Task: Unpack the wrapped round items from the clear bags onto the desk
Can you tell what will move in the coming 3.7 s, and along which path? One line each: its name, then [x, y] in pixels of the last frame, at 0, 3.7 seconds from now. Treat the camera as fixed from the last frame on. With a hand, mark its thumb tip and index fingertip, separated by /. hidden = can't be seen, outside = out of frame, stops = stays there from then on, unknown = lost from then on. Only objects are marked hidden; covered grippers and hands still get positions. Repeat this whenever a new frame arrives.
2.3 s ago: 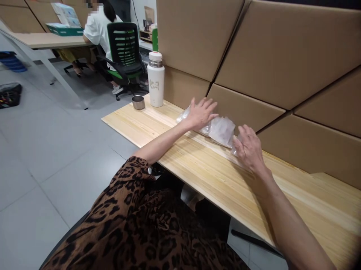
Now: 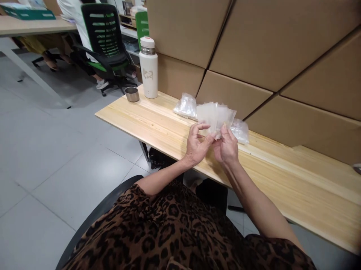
clear plastic bag: [215, 119] [287, 172]
left hand: [216, 131]/[207, 125] [190, 109]/[183, 98]
right hand: [224, 123]/[219, 124] [272, 144]/[274, 147]

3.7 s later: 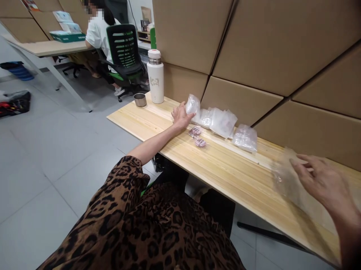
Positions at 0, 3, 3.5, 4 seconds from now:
clear plastic bag: [299, 187] [307, 186] stops
clear plastic bag: [193, 106] hidden hidden [318, 196]
clear plastic bag: [197, 118] [197, 118] [191, 112] [182, 101]
left hand: [194, 114]/[188, 104] [208, 152]/[200, 132] [190, 116]/[184, 104] [192, 111]/[188, 109]

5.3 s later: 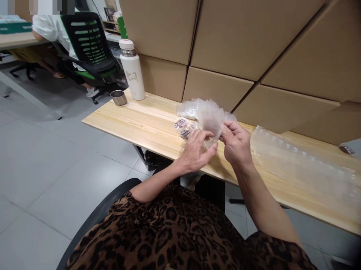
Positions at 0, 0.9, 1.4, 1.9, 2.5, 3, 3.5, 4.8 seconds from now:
clear plastic bag: [211, 126] hidden hidden hidden hidden [296, 165] stops
clear plastic bag: [188, 110] [188, 110] [188, 110] [188, 110] [188, 110] [196, 106] [214, 115] hidden
left hand: [217, 145]/[214, 137] [190, 131]/[174, 114] [198, 138]/[189, 121] [197, 138]/[188, 120] [192, 121]/[184, 109] [203, 110]/[199, 110] [214, 124]/[213, 124] [179, 114]/[174, 109]

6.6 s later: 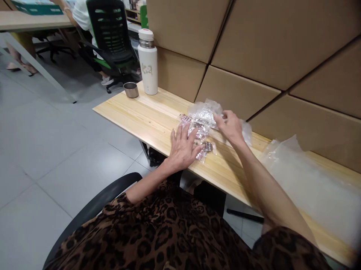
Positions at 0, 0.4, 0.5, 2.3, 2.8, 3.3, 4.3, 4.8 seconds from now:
clear plastic bag: [206, 113] [207, 111] [214, 110] hidden hidden [321, 192] stops
wrapped pink round item: [200, 155] [200, 155] [200, 155] [195, 175] hidden hidden [200, 157] hidden
left hand: [204, 144]/[197, 127] [198, 135]/[192, 120] [201, 131]/[194, 117] [214, 163]/[217, 141] [208, 179]/[215, 169] [183, 186]/[190, 182] [192, 158]/[193, 161] [196, 139]/[193, 124]
right hand: [214, 114]/[219, 116] [213, 109]/[213, 107] [221, 104]/[221, 105] unknown

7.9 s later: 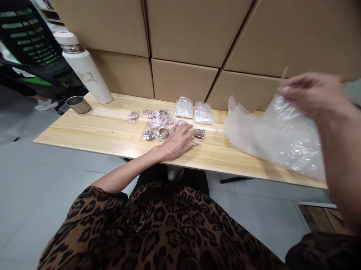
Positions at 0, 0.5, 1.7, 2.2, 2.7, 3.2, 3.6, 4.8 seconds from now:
clear plastic bag: [184, 107] [183, 108] [165, 76] [201, 101] [235, 124] [268, 147] stops
clear plastic bag: [203, 113] [203, 113] [203, 113] [203, 113] [203, 113] [203, 113] [200, 113] [181, 93]
left hand: [195, 144]/[198, 134] [197, 150]/[198, 142] unknown

